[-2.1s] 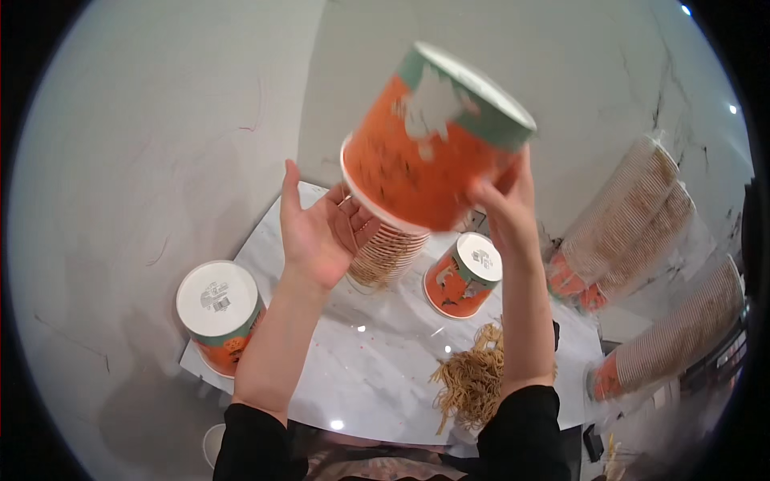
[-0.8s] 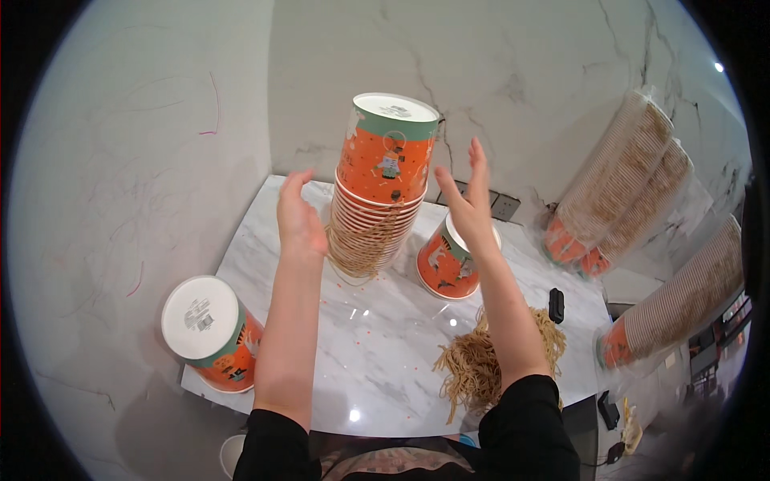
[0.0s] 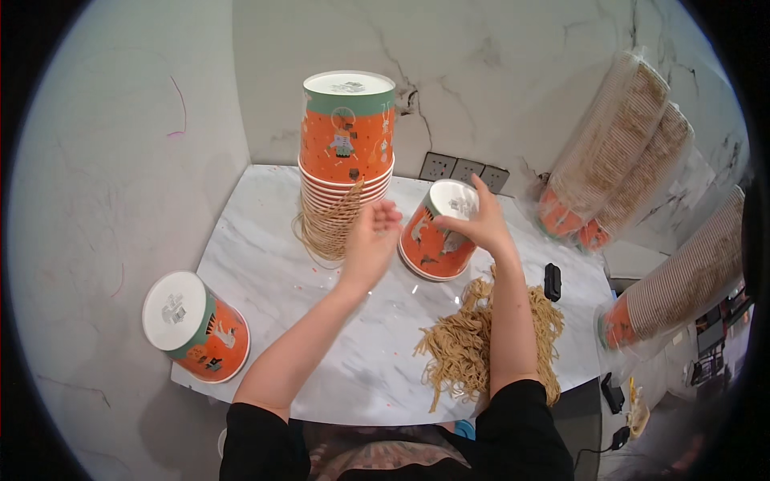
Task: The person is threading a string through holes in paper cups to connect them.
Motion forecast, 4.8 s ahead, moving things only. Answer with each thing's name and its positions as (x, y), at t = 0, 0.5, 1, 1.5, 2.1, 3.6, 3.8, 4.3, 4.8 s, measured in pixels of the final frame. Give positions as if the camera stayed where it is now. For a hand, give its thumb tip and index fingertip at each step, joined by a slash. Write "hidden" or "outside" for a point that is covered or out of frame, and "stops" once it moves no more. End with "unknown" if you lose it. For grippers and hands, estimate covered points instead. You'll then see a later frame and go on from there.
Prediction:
orange Halloween paper cup: (439, 231) (455, 216) (512, 187) (491, 204) (476, 220) stops
orange Halloween paper cup: hidden (419, 243) (430, 234) (421, 255) (407, 252) (403, 254) stops
piece of tan string: hidden hidden hidden hidden hidden (457, 312) (446, 307) (333, 278) (399, 309)
left hand: (400, 226)/(389, 205) (423, 241)/(424, 242) (414, 263)/(413, 250) (421, 327)/(414, 290) (409, 327)/(404, 295) (397, 313)/(397, 303) (412, 327)/(412, 304) (363, 308)/(374, 292) (372, 300)/(380, 293)
right hand: (435, 224)/(475, 178) (495, 193)/(503, 174) (546, 180)/(557, 177) (498, 191)/(528, 178) (467, 210)/(499, 187) (463, 304)/(467, 301) (453, 303)/(456, 303) (344, 283)/(356, 289) (416, 308)/(420, 304)

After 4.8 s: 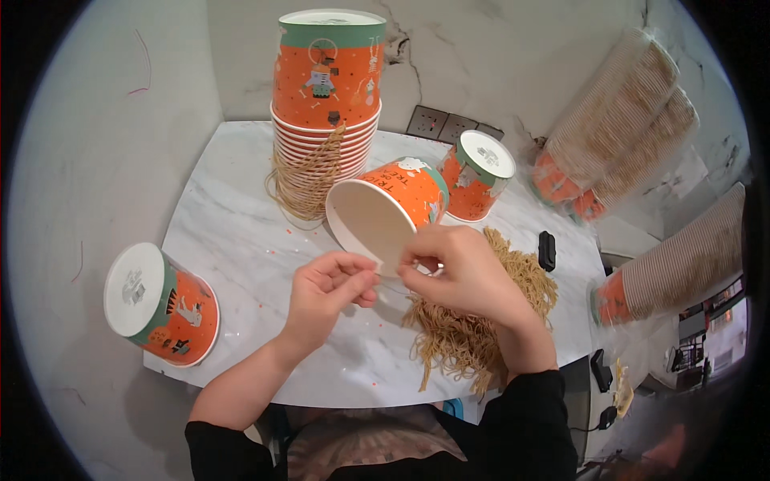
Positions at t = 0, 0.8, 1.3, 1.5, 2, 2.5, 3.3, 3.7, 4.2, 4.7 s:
orange Halloween paper cup: (387, 207) (387, 207) (391, 214) (374, 220) (374, 240) (372, 246) (366, 248) (345, 274) (351, 264) (326, 306)
piece of tan string: (387, 275) (390, 299) (404, 273) (385, 273) (387, 275) (389, 282) (386, 293) (381, 305) (391, 317) (386, 334)
left hand: (355, 265)/(365, 256) (377, 301)/(377, 296) (413, 317)/(397, 256) (376, 282)/(369, 256) (379, 310)/(371, 269) (371, 301)/(379, 279) (368, 291)/(371, 287) (350, 310)/(358, 305) (384, 337)/(384, 324) (376, 346)/(382, 313)
right hand: (407, 275)/(412, 270) (393, 305)/(393, 298) (416, 268)/(416, 263) (403, 279)/(400, 274) (402, 293)/(396, 278) (413, 305)/(402, 281) (406, 295)/(407, 285) (397, 326)/(395, 295) (414, 325)/(386, 306) (407, 352)/(390, 345)

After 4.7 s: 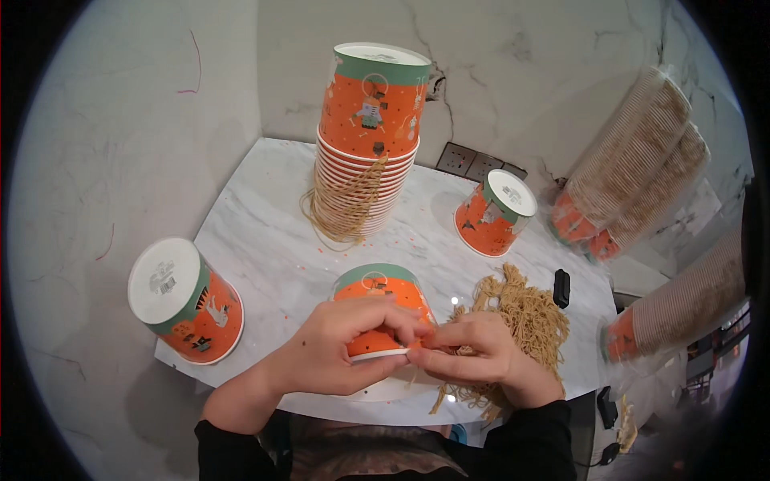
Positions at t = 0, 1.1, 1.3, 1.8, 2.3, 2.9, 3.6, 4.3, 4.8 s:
orange Halloween paper cup: (380, 307) (359, 289) (357, 291) (367, 294) (373, 295) (375, 296) (385, 291) (356, 312) (369, 322)
piece of tan string: (411, 350) (414, 318) (404, 323) (407, 317) (405, 318) (409, 328) (434, 320) (439, 317) (436, 346)
left hand: (401, 359)/(411, 328) (387, 321)/(384, 317) (386, 322)/(382, 321) (400, 337)/(393, 333) (398, 328)/(390, 295) (402, 327)/(411, 309) (415, 319)/(433, 312) (423, 329)/(440, 319) (416, 354)/(436, 343)
right hand: (428, 369)/(413, 361) (430, 352)/(435, 334) (441, 333)/(426, 320) (427, 324)/(415, 311) (414, 326)/(413, 313) (425, 326)/(425, 316) (442, 313)/(441, 307) (437, 312)/(434, 313) (435, 342)/(432, 340)

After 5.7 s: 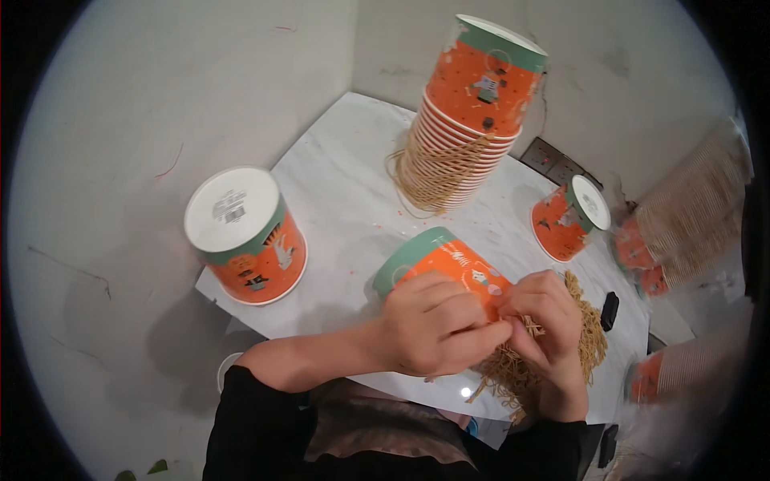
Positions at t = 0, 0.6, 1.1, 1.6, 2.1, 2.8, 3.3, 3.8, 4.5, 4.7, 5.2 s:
orange Halloween paper cup: (440, 274) (430, 271) (418, 271) (428, 276) (431, 276) (428, 275) (426, 266) (422, 282) (422, 283) (423, 283) hidden
orange Halloween paper cup: (247, 236) (247, 236) (247, 236) (247, 236) (247, 236) (247, 236) (247, 236) (236, 235) (207, 204) stops
piece of tan string: (505, 320) (511, 317) (488, 315) (479, 318) (479, 308) (476, 305) (495, 302) (489, 291) (488, 298) (489, 298) hidden
left hand: (483, 327)/(500, 330) (492, 322)/(499, 318) (471, 328)/(472, 327) (470, 313)/(461, 319) (472, 303)/(466, 305) (460, 307)/(465, 299) (475, 329)/(493, 295) (222, 263)/(191, 237) (153, 231)/(132, 210) (161, 226)/(135, 202) (171, 220)/(143, 194)
right hand: (501, 322)/(504, 307) (504, 317)/(505, 309) (489, 325)/(496, 315) (481, 328)/(490, 316) (479, 319)/(491, 311) (478, 317)/(487, 296) (490, 303)/(501, 295) (488, 297)/(497, 288) (486, 304)/(495, 297) (488, 306)/(496, 297) unknown

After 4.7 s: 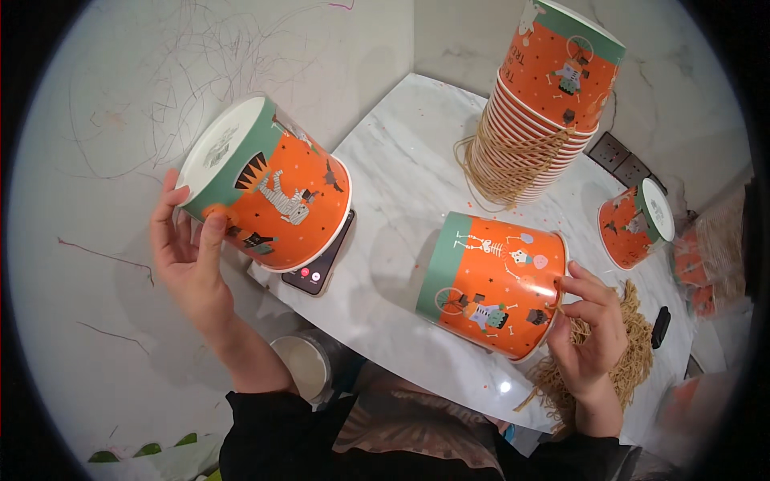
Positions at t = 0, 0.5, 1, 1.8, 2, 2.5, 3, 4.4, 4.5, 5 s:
orange Halloween paper cup: (494, 285) hidden hidden (494, 287) (494, 288) (495, 285) (499, 284) (504, 296) stops
orange Halloween paper cup: (267, 188) (268, 186) (280, 192) (298, 214) (295, 214) (299, 222) stops
piece of tan string: (559, 308) hidden hidden (558, 311) (556, 314) (548, 310) (554, 311) (571, 287) stops
left hand: (211, 212)/(182, 187) (223, 206)/(191, 179) (241, 195)/(209, 167) (273, 221)/(244, 193) (272, 230)/(242, 201) (268, 252)/(236, 223) (536, 317)/(566, 275) (561, 292)/(558, 280) stops

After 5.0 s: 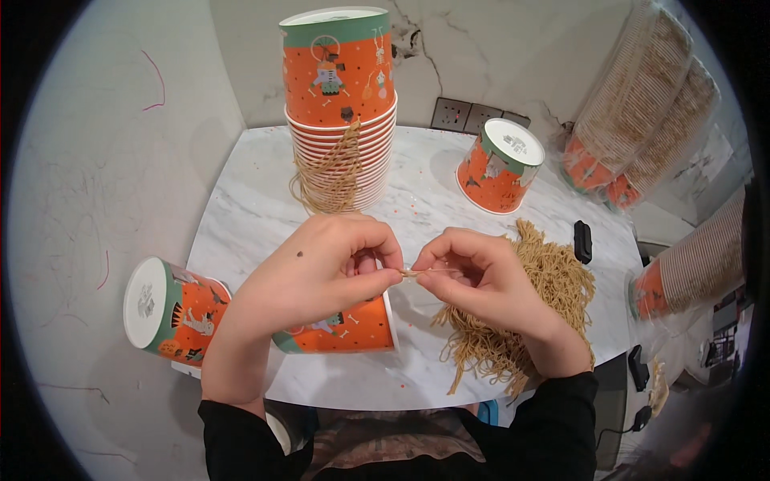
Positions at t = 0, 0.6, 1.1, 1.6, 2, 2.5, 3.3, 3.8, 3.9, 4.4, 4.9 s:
orange Halloween paper cup: (338, 313) (341, 313) (340, 316) (420, 341) (439, 336) (440, 324) (428, 339) (424, 349) (425, 349) (415, 350) (417, 349)
piece of tan string: (409, 274) (416, 265) (423, 256) (434, 260) (443, 253) (448, 236) (436, 265) (429, 275) (431, 269) (419, 293) (420, 279)
left hand: (397, 277)/(386, 273) (402, 274)/(399, 265) (404, 271)/(396, 276) (431, 247)/(426, 251) (436, 243)/(436, 251) (424, 231)/(435, 226) (426, 259)/(424, 251) (425, 263)/(435, 242) (426, 267)/(439, 258) (420, 272)/(418, 274) (419, 264)/(415, 267)
right hand: (424, 284)/(423, 273) (435, 274)/(432, 263) (449, 259)/(447, 247) (430, 279)/(453, 259) (448, 261)/(455, 244) (465, 236)/(465, 230) (452, 268)/(453, 250) (444, 277)/(445, 263) (444, 278)/(446, 262) (425, 304)/(443, 273) (426, 282)/(438, 272)

